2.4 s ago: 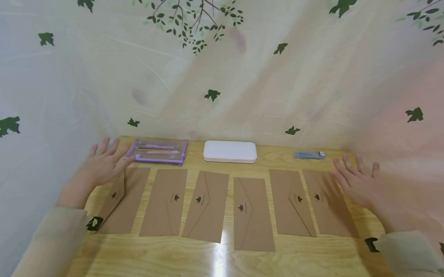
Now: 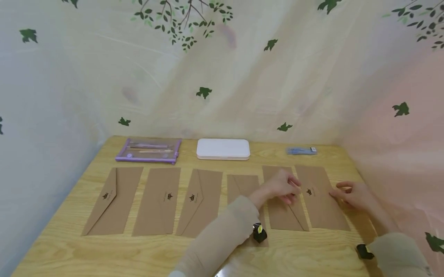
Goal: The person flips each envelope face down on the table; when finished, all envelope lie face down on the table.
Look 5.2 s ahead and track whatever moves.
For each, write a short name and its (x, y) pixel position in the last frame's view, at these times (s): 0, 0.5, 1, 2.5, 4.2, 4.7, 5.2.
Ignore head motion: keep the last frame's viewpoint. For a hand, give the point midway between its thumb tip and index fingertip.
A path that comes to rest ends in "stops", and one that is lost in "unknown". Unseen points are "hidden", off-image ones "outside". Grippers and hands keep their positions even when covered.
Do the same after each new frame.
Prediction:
brown paper envelope: (321, 196) (323, 196) (324, 196) (323, 196) (330, 193) (330, 192) (325, 190)
left hand: (302, 189) (310, 195) (315, 197) (309, 196) (318, 193) (319, 193) (325, 189)

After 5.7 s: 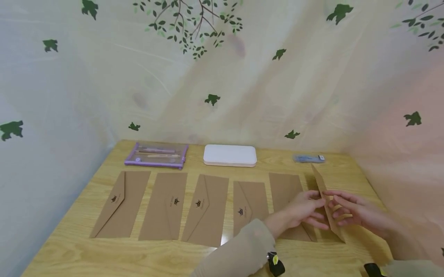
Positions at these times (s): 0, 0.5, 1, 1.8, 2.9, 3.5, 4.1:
left hand: (326, 197) (322, 206) (316, 207) (310, 215) (314, 209) (293, 198) (285, 198)
right hand: (330, 197) (329, 198) (337, 202) (335, 202) (338, 202) (312, 191) (305, 190)

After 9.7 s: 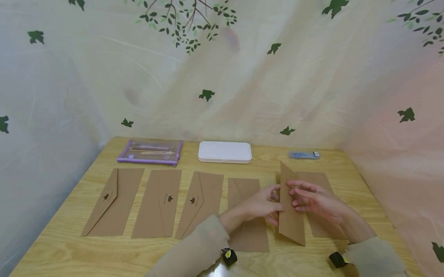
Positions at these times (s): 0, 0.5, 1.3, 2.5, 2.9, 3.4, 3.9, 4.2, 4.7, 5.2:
brown paper envelope: (291, 204) (283, 202) (282, 205) stops
left hand: (287, 197) (275, 196) (276, 204) (273, 208) (274, 209) (271, 203) (246, 189) (239, 193) stops
right hand: (292, 187) (292, 188) (299, 190) (299, 192) (300, 192) (297, 189) (282, 190) (270, 197) (266, 194) (266, 190)

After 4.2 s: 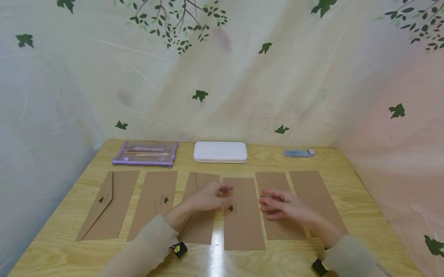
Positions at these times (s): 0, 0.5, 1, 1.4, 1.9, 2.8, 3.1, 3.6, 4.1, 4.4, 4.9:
brown paper envelope: (242, 212) (234, 210) (236, 208) (236, 208) (235, 208) (239, 206) (240, 207) (243, 204) (242, 202) stops
right hand: (265, 195) (261, 193) (261, 189) (262, 190) (263, 188) (262, 185) (261, 185) (256, 180) (253, 178) (251, 178) (247, 180)

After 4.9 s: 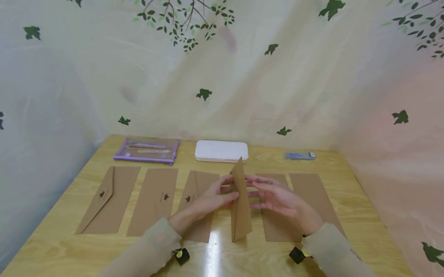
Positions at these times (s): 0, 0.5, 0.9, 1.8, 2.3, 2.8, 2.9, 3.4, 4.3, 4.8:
brown paper envelope: (240, 200) (242, 200) (241, 201) (236, 206) (231, 206) (236, 207) stops
left hand: (238, 184) (241, 184) (242, 184) (234, 188) (226, 196) (228, 201) (228, 202) (225, 203) (219, 208) (224, 200)
right hand: (248, 180) (249, 181) (248, 183) (246, 189) (253, 190) (258, 185) stops

